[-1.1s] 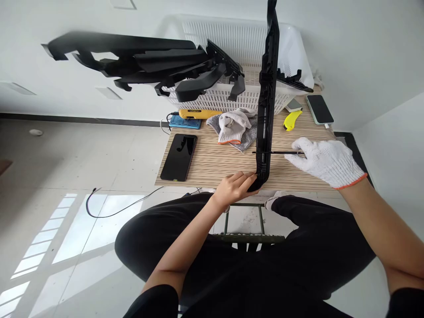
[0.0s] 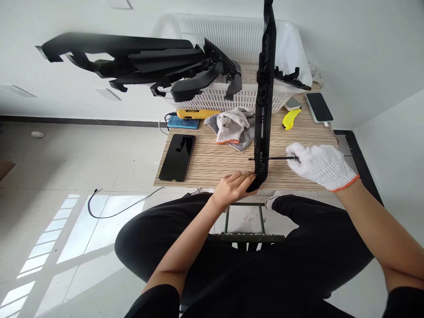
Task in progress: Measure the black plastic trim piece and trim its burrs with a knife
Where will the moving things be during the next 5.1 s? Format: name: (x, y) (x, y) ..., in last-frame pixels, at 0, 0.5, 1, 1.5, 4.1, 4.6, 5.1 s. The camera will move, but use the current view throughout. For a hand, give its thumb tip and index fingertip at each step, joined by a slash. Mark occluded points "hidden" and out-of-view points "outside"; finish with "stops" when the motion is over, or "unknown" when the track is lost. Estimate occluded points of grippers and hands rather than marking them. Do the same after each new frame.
long black plastic trim piece: (264, 99) (265, 100) (259, 112) (249, 134) (252, 64) (256, 70) (257, 73)
black caliper: (287, 158) (289, 162) (285, 160) (278, 162) (284, 130) (284, 136) (284, 142)
left hand: (257, 184)/(255, 178) (258, 184)/(255, 177) (254, 184)/(254, 176) (243, 189)/(246, 186) (256, 155)/(250, 145) (256, 157)/(249, 149) (255, 161)/(250, 151)
right hand: (291, 156)/(295, 153) (290, 159)/(295, 157) (289, 154)/(290, 155) (280, 156)/(276, 156) (290, 125)/(292, 134) (291, 133)/(291, 133) (292, 137)/(290, 144)

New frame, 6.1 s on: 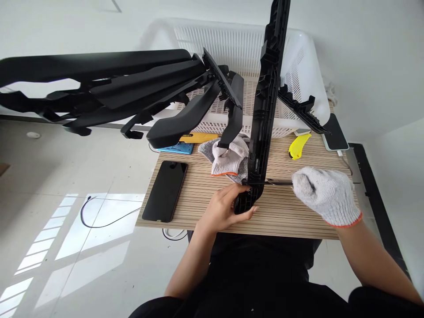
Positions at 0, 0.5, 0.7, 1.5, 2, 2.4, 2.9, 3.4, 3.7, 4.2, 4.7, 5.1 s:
long black plastic trim piece: (265, 102) (266, 101) (266, 100) (265, 101) (275, 102) (272, 103) (272, 103) (272, 104) (271, 104) (272, 103) (288, 106) (288, 108)
black caliper: (291, 183) (298, 176) (292, 171) (294, 176) (293, 171) (295, 173) (298, 173) (297, 170) (298, 174) (291, 178) (289, 175) (289, 175)
right hand: (302, 175)/(302, 185) (313, 171)/(300, 155) (307, 168)/(295, 151) (298, 165)/(305, 162) (300, 162)/(311, 178) (300, 159)/(307, 166) (302, 160)/(305, 169) (309, 162)/(300, 165) (304, 158)/(306, 156) (303, 164)/(298, 163) (298, 163)/(293, 165) (298, 162)/(293, 164)

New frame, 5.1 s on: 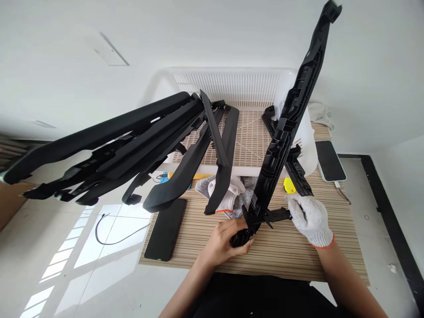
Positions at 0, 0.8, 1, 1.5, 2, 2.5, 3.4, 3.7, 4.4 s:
long black plastic trim piece: (281, 145) (273, 141) (276, 140) (272, 152) (264, 157) (262, 167) (258, 153) (261, 155) (260, 158)
black caliper: (283, 214) (286, 218) (288, 212) (292, 210) (293, 216) (295, 227) (287, 220) (292, 214) hidden
left hand: (251, 239)/(250, 229) (250, 243)/(251, 231) (251, 243)/(251, 230) (257, 253)/(253, 235) (253, 259)/(249, 243) (243, 278)/(242, 249) (251, 265)/(246, 246) stops
right hand: (291, 202)/(287, 201) (296, 207)/(290, 203) (298, 204)/(293, 198) (298, 203)/(298, 197) (300, 205)/(308, 217) (306, 224)/(300, 218) (293, 221)/(302, 231) (303, 215)/(297, 214) unknown

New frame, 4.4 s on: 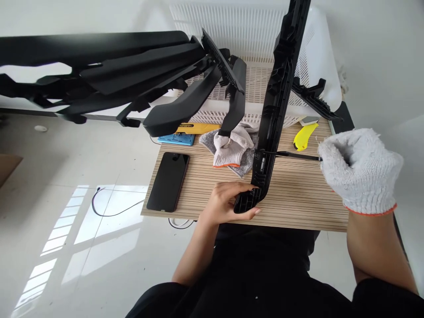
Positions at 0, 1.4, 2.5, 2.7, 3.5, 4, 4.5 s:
long black plastic trim piece: (278, 90) (286, 99) (287, 83) (292, 70) (292, 62) (288, 78) (296, 85)
black caliper: hidden (290, 152) (291, 158) (292, 158) (294, 159) (292, 162) (289, 174)
left hand: (262, 208)/(257, 192) (258, 188)/(251, 171) (260, 188)/(253, 172) (261, 186)/(255, 169) (265, 174)/(257, 162) (260, 176)/(255, 167) (254, 180)/(248, 174)

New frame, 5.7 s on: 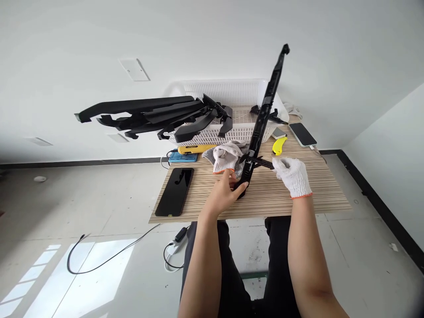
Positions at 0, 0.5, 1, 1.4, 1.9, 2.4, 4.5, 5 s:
long black plastic trim piece: (264, 117) (244, 126) (260, 134) (259, 139) (257, 139) (245, 139) (246, 154) (244, 150)
black caliper: (269, 164) (273, 161) (274, 162) (273, 165) (273, 166) (264, 170) (307, 165) (283, 141)
left hand: (247, 183)/(236, 181) (249, 177)/(246, 175) (250, 183)/(247, 183) (248, 184)/(243, 187) (248, 184)/(243, 186) (247, 177)/(240, 178) (249, 182)/(245, 181) (249, 183)/(244, 184)
right hand: (271, 158)/(276, 171) (281, 155)/(283, 172) (283, 156)/(280, 169) (280, 156)/(283, 165) (277, 155)/(282, 163) (263, 161)/(267, 169) (311, 151)/(302, 147) (275, 141)/(272, 141)

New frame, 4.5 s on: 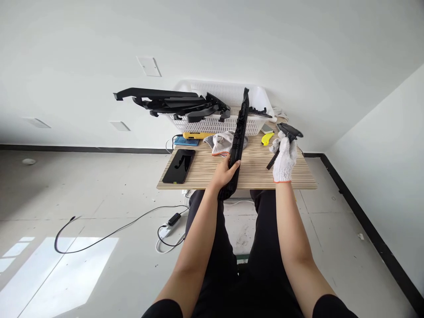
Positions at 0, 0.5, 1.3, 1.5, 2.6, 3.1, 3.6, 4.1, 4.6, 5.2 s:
black caliper: (282, 146) (266, 129) (255, 166) (259, 167) (258, 133) (258, 135) (259, 135) (260, 137) (270, 125) (273, 120)
left hand: (240, 161)/(237, 162) (239, 161)/(236, 164) (241, 162)/(238, 172) (243, 164)/(241, 173) (243, 163)/(237, 153) (242, 164)/(236, 156) (243, 165)/(238, 155) (246, 168)/(240, 157) stops
right hand: (284, 135)/(279, 133) (261, 128)/(259, 129) (253, 159)/(258, 173) (258, 160)/(263, 172) (264, 135)/(261, 136) (265, 139)/(260, 132) (266, 139)/(261, 132) (263, 133)/(271, 146) (275, 120)/(280, 136) (283, 117)/(284, 120)

